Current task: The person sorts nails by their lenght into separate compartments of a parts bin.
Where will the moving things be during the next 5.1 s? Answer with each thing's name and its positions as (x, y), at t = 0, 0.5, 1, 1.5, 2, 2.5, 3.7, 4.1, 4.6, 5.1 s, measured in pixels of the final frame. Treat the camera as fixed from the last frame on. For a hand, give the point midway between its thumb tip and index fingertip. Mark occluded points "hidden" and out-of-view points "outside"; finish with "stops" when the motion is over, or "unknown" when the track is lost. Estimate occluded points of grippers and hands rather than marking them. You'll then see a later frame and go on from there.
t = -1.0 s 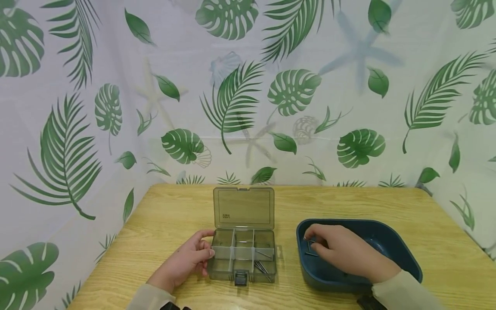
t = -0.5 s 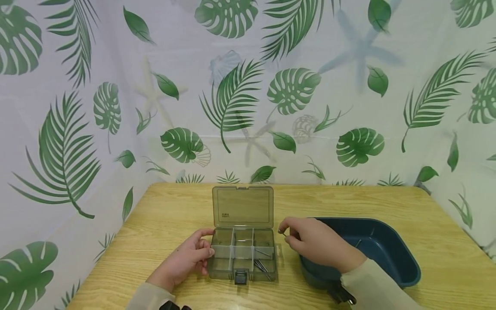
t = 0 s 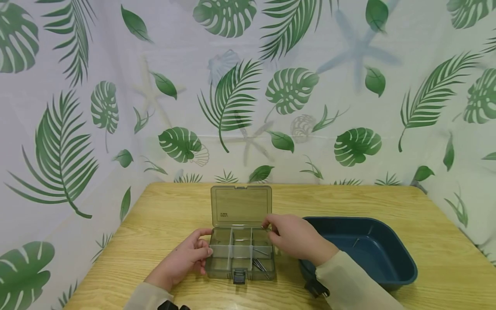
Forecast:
thin metal nail: (308, 251) (308, 251) (308, 251) (308, 251) (308, 251) (309, 251) (309, 241) (292, 239) (258, 248) (241, 250)
right hand: (271, 224) (268, 224) (281, 224) (303, 228) (308, 243) (313, 251) (309, 233) (295, 232) (265, 240) (248, 242)

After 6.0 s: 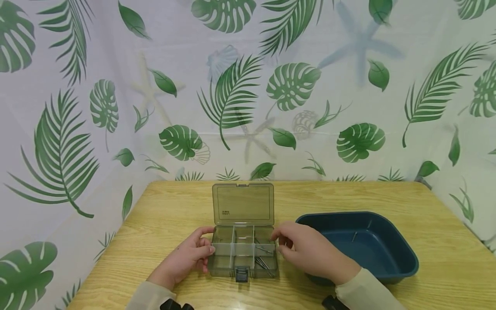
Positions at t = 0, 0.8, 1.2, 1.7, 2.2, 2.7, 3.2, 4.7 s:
thin metal nail: (345, 261) (345, 261) (345, 261) (345, 261) (336, 250) (310, 243) (278, 242) (243, 243)
right hand: (280, 236) (337, 239) (342, 249) (343, 253) (333, 242) (309, 234) (282, 236) (249, 236)

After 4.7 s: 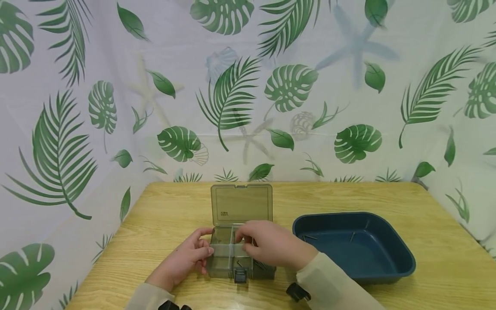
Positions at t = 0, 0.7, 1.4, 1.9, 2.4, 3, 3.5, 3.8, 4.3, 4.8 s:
thin metal nail: (241, 244) (239, 264) stops
thin metal nail: (352, 236) (352, 236) hidden hidden (352, 241) (350, 247) (336, 241) (321, 237) (280, 239) (256, 236)
right hand: (248, 236) (277, 230) (329, 232) (342, 237) (347, 241) (348, 241) (335, 236) (321, 232) (285, 232) (263, 230)

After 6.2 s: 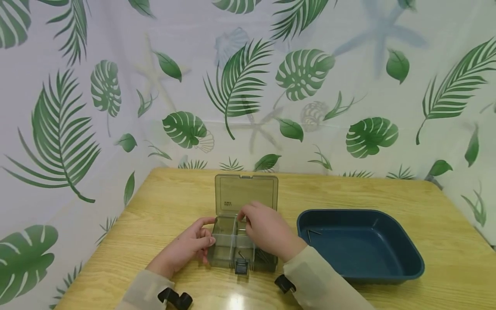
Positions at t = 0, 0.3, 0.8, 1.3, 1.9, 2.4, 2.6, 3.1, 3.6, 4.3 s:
thin metal nail: (315, 232) (315, 232) (315, 232) (315, 232) (315, 232) (315, 233) (318, 234) (326, 242) (332, 248) (322, 238)
right hand: (251, 215) (250, 215) (270, 223) (303, 224) (320, 228) (317, 236) (319, 238) (324, 241) (330, 241) (321, 230)

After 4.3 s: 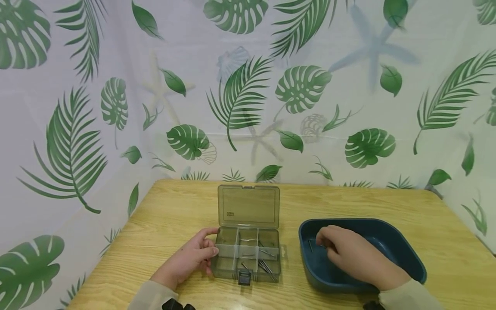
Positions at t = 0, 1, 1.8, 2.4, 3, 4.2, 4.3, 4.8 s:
thin metal nail: (324, 246) (266, 238) (225, 249) hidden hidden hidden hidden hidden
right hand: (322, 238) (271, 231) (236, 241) (241, 243) (265, 238) (314, 246) (314, 246) (318, 247)

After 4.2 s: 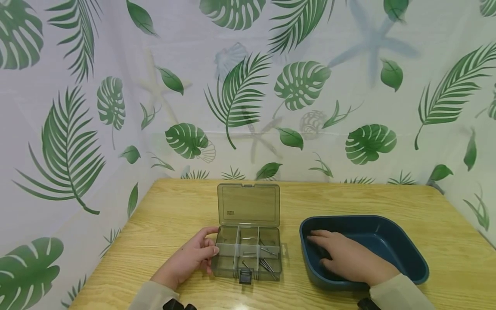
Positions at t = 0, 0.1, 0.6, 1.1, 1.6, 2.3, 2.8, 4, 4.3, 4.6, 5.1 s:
thin metal nail: hidden (311, 242) (319, 247) (326, 252) (327, 250) (329, 252) (314, 240) (253, 231) (250, 230) (248, 240) (248, 240)
left hand: (230, 231) (231, 230) (231, 230) (230, 231) (230, 230) (230, 231) (231, 230) (231, 231) (230, 231) (231, 230) (220, 205)
right hand: (314, 244) (315, 244) (319, 245) (324, 246) (324, 242) (328, 243) (315, 233) (260, 226) (257, 225) (264, 223) (285, 206)

